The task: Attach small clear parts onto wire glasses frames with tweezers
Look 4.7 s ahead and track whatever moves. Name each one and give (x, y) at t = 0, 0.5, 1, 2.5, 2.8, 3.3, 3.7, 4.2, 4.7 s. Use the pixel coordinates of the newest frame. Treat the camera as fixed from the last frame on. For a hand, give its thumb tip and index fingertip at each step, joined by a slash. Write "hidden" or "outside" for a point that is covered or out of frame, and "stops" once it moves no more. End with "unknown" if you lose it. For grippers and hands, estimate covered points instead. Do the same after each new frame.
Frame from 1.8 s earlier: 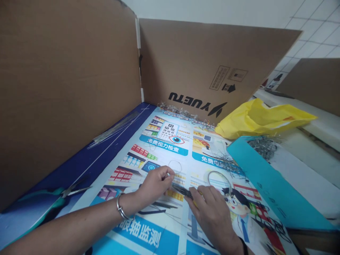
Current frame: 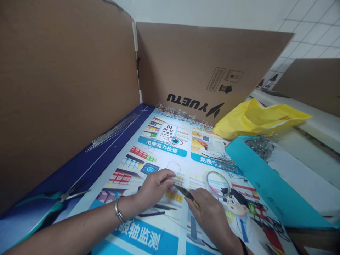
black and yellow needle-nose pliers: (188, 195) (186, 193) (186, 192) (199, 196) (196, 192) (191, 191) (190, 192) (200, 189) (202, 189)
small wire glasses frame: (173, 181) (172, 181) (172, 181) (180, 194) (180, 188) (144, 150) (148, 153) hidden hidden
left hand: (172, 180)/(176, 177) (172, 179)/(174, 180) (173, 179)/(174, 180) (177, 196)/(180, 199) (175, 191)/(177, 193) (140, 153)/(140, 157) (143, 154)/(145, 158) (156, 182)/(155, 186) (162, 196)/(164, 198)
right hand: (189, 197)/(189, 196) (187, 195)/(189, 194) (188, 195)/(190, 195) (196, 201)/(197, 193) (194, 196)/(195, 190) (190, 195)/(191, 189) (188, 195)/(191, 188) (196, 192)/(196, 188) (199, 191)/(198, 189)

